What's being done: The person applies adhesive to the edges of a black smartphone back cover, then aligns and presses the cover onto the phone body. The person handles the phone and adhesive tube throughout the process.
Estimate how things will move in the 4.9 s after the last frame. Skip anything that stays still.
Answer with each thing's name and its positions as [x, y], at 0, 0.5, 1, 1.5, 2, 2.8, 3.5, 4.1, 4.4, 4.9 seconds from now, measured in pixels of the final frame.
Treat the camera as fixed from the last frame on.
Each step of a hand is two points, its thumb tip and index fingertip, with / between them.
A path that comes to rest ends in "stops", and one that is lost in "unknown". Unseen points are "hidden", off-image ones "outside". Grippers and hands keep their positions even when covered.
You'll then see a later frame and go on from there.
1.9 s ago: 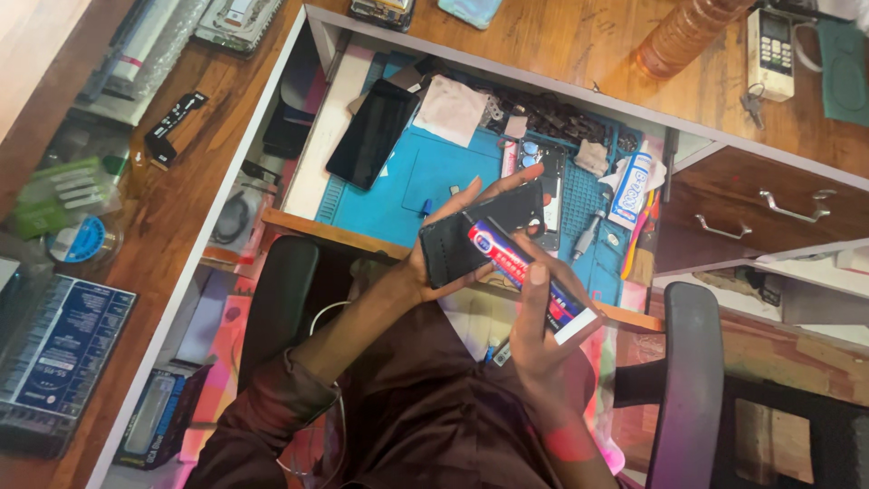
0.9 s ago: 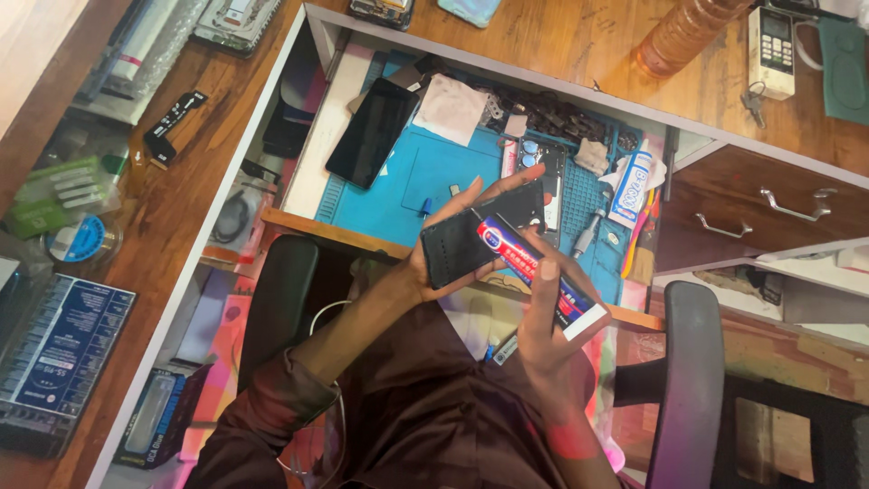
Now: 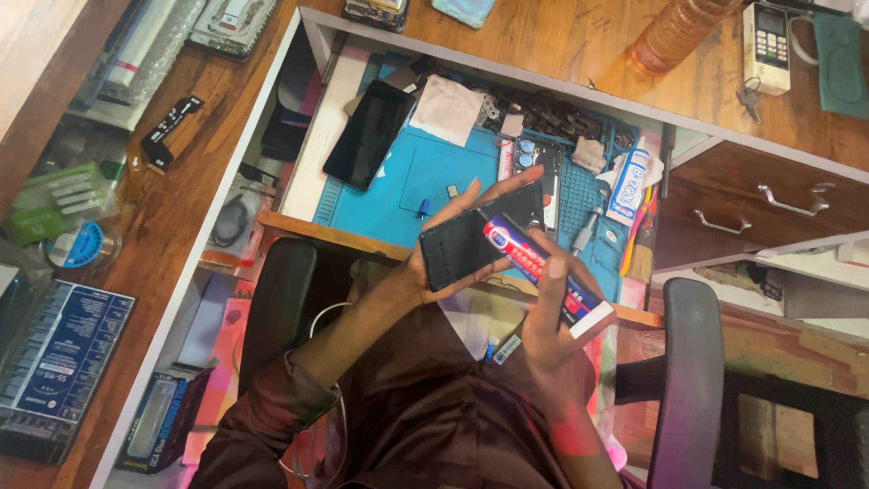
red and blue adhesive tube: [546, 273] [552, 270] [557, 271] [556, 270] [563, 267] [563, 269] [573, 266] [573, 268] [573, 269] [584, 265]
right hand: [559, 257]/[540, 236] [563, 255]/[550, 235] [567, 256]/[554, 234] [569, 256]/[555, 235] [577, 255]/[563, 236] [578, 255]/[566, 235] [588, 253]/[573, 235] [589, 253]/[575, 236] [588, 254]/[576, 235] [601, 250]/[585, 235]

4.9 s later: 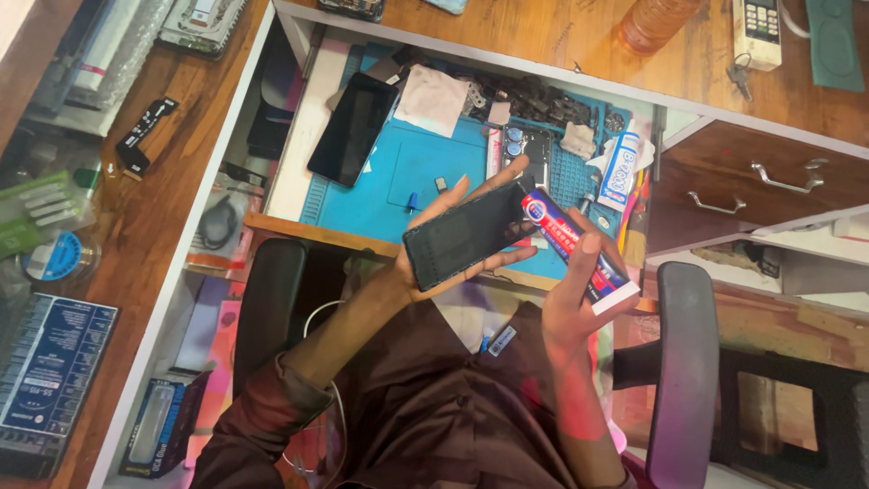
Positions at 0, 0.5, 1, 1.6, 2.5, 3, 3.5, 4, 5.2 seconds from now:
black phone back cover: [470, 234] [473, 236] [473, 235] [475, 237] [475, 237] [475, 239] [474, 239] [471, 239] [395, 162]
red and blue adhesive tube: [576, 251] [574, 255] [574, 257] [586, 252] [593, 251] [596, 254] [587, 254] [575, 257] [439, 196]
left hand: [461, 174]/[522, 162] [463, 174]/[525, 162] [465, 177]/[527, 164] [466, 180]/[527, 167] [471, 181]/[529, 169] [469, 178]/[528, 167] [468, 181]/[530, 168] [467, 187]/[513, 159] [426, 213]/[436, 178]
right hand: [592, 235]/[575, 220] [590, 238]/[575, 222] [590, 240]/[576, 222] [601, 238]/[588, 221] [610, 233]/[594, 220] [611, 237]/[596, 223] [602, 237]/[589, 221] [599, 242]/[576, 231] [514, 192]/[459, 194]

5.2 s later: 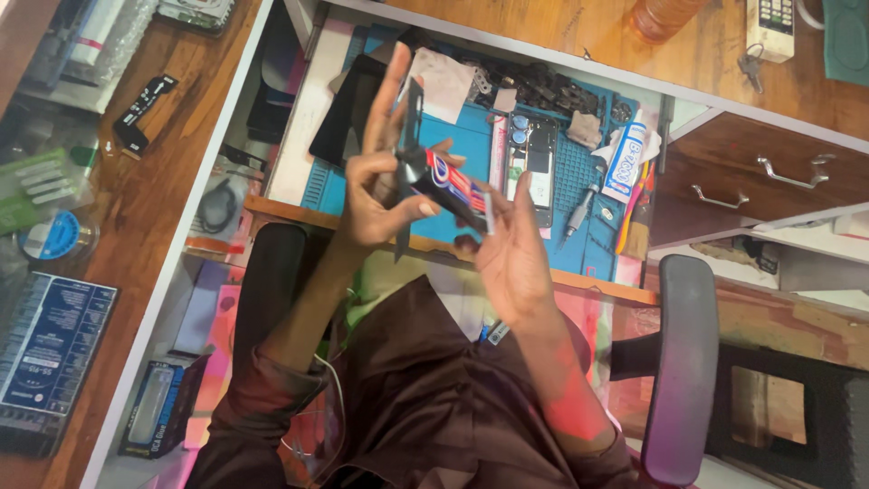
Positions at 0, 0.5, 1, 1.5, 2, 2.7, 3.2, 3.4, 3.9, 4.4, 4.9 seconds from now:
black phone back cover: [409, 149] [365, 125] [386, 138] [402, 141] [410, 141] [412, 141] [417, 148] [419, 149] [375, 159] [372, 152] [438, 187]
red and blue adhesive tube: [452, 186] [438, 163] [444, 164] [448, 173] [450, 180] [450, 181] [454, 190] [458, 191] [437, 174] stops
small blue tube cap: hidden hidden hidden [534, 152] [523, 154] [509, 158] [486, 162] [495, 163] [467, 101] [447, 110] [430, 117]
left hand: [440, 204]/[450, 167] [437, 181]/[426, 145] [451, 182]/[437, 151] [458, 188]/[445, 159] [461, 197]/[448, 165] [462, 197]/[449, 167] [464, 208]/[456, 175] [465, 210]/[456, 175] [277, 123]/[326, 55] [275, 139]/[318, 51] [465, 221]/[340, 69]
right hand: [528, 185]/[471, 184] [416, 201]/[420, 186] [456, 194]/[456, 189] [538, 157]/[535, 140] [531, 154]/[526, 137] [512, 159]/[518, 136] [489, 186]/[493, 127] [494, 172]/[491, 137] [448, 100]/[456, 96] [414, 134]/[420, 100] [507, 199]/[453, 192]

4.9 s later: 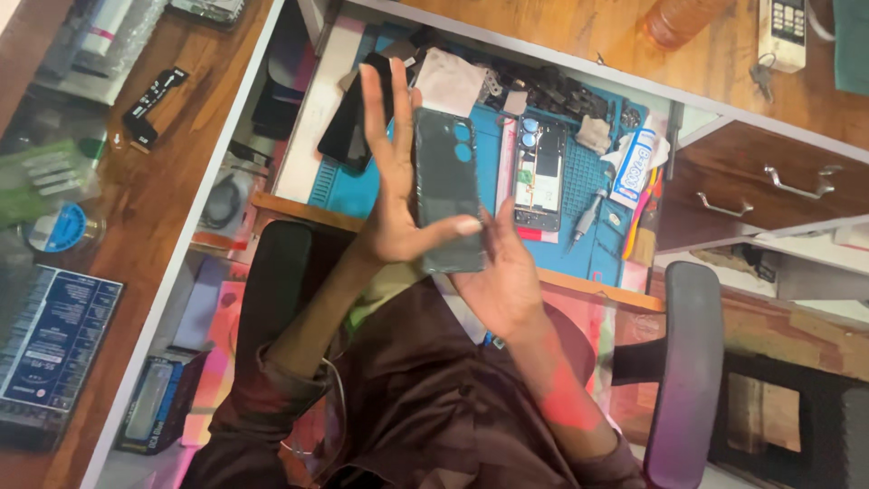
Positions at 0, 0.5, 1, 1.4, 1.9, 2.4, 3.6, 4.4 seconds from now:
black phone back cover: [448, 190] [620, 202] [666, 214] [666, 219] [663, 216] [662, 214] [650, 228] [654, 239]
small blue tube cap: [438, 120] [421, 126] stops
left hand: [476, 226]/[359, 71] [488, 175]/[493, 146] [529, 219]/[538, 184] [534, 219]/[541, 195] [538, 218]/[547, 175] [532, 216]/[539, 178] [544, 141]/[532, 131] [550, 221]/[512, 124]
right hand: [515, 204]/[461, 195] [656, 226]/[627, 182] [690, 238]/[668, 196] [691, 244]/[670, 199] [692, 240]/[667, 195] [691, 237]/[665, 192] [661, 251]/[678, 223] [672, 269]/[685, 240]

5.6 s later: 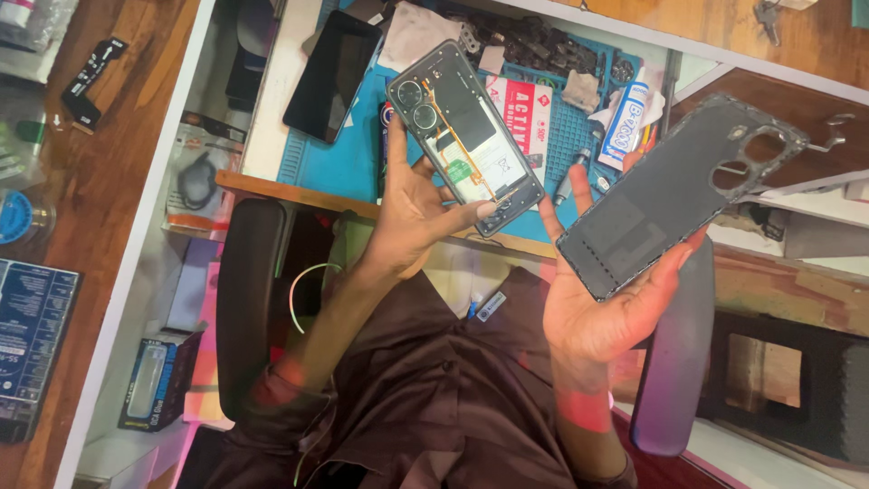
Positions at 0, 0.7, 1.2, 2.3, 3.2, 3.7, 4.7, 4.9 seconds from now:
black phone back cover: [679, 194] [570, 166] [490, 194] [506, 187] [490, 198] [490, 202] [489, 206] [490, 210]
smartphone body: [464, 137] [472, 168] [474, 198] [476, 201] [483, 200] [484, 204] [485, 207] [487, 211]
left hand: [482, 211]/[397, 103] [411, 170]/[408, 125] [438, 186]/[438, 126] [425, 187]/[434, 134] [427, 185]/[439, 133] [433, 186]/[444, 135] [439, 194]/[457, 148] [446, 197]/[462, 151]
right hand: [692, 260]/[695, 190] [542, 239]/[659, 165] [469, 240]/[556, 154] [510, 247]/[572, 146] [467, 248]/[540, 162] [470, 250]/[535, 165] [469, 256]/[520, 159] [472, 259]/[512, 160]

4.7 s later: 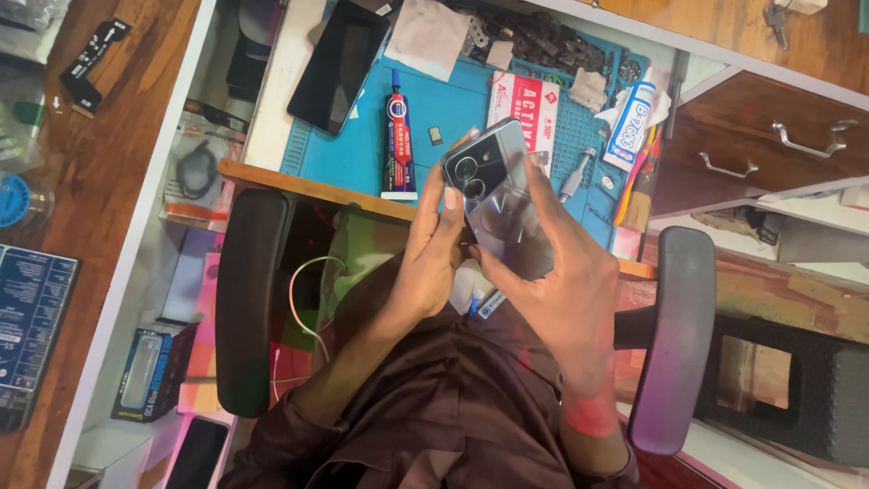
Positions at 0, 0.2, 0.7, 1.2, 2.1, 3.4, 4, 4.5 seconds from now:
black phone back cover: [500, 201] [501, 205] [501, 208] [485, 199] [494, 211] [506, 253] [510, 240] [487, 226]
smartphone body: [496, 202] [498, 206] [501, 208] [485, 199] [494, 211] [506, 253] [510, 240] [487, 226]
left hand: [450, 187]/[467, 142] [456, 191]/[472, 145] [460, 193]/[473, 152] [427, 169]/[450, 139] [461, 212]/[453, 140] [484, 254]/[483, 180] [492, 245]/[499, 161] [461, 166]/[474, 185]
right hand: [478, 251]/[534, 154] [481, 254]/[526, 155] [480, 261]/[516, 158] [559, 227]/[544, 195] [541, 222]/[529, 205] [543, 187]/[523, 173] [541, 172]/[529, 177] [512, 167]/[503, 164]

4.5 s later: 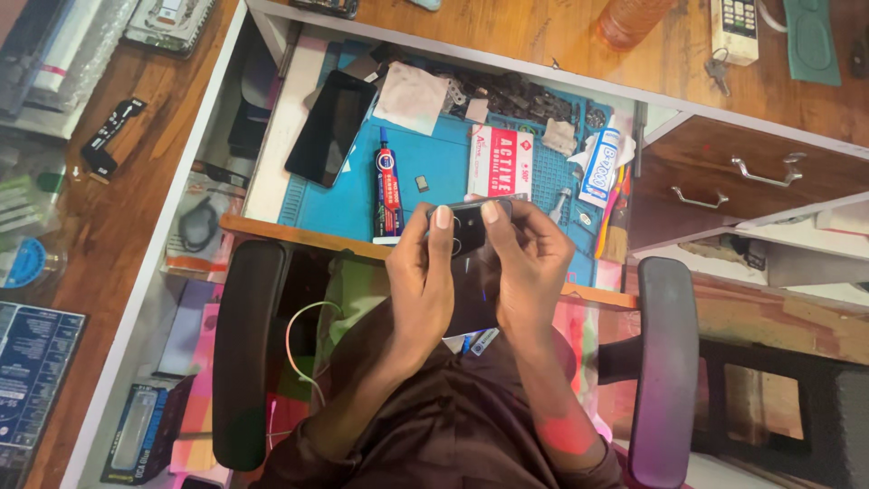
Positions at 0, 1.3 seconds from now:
left hand: [444, 213]/[458, 229] [432, 190]/[455, 211]
right hand: [490, 211]/[483, 209] [496, 239]/[488, 199]

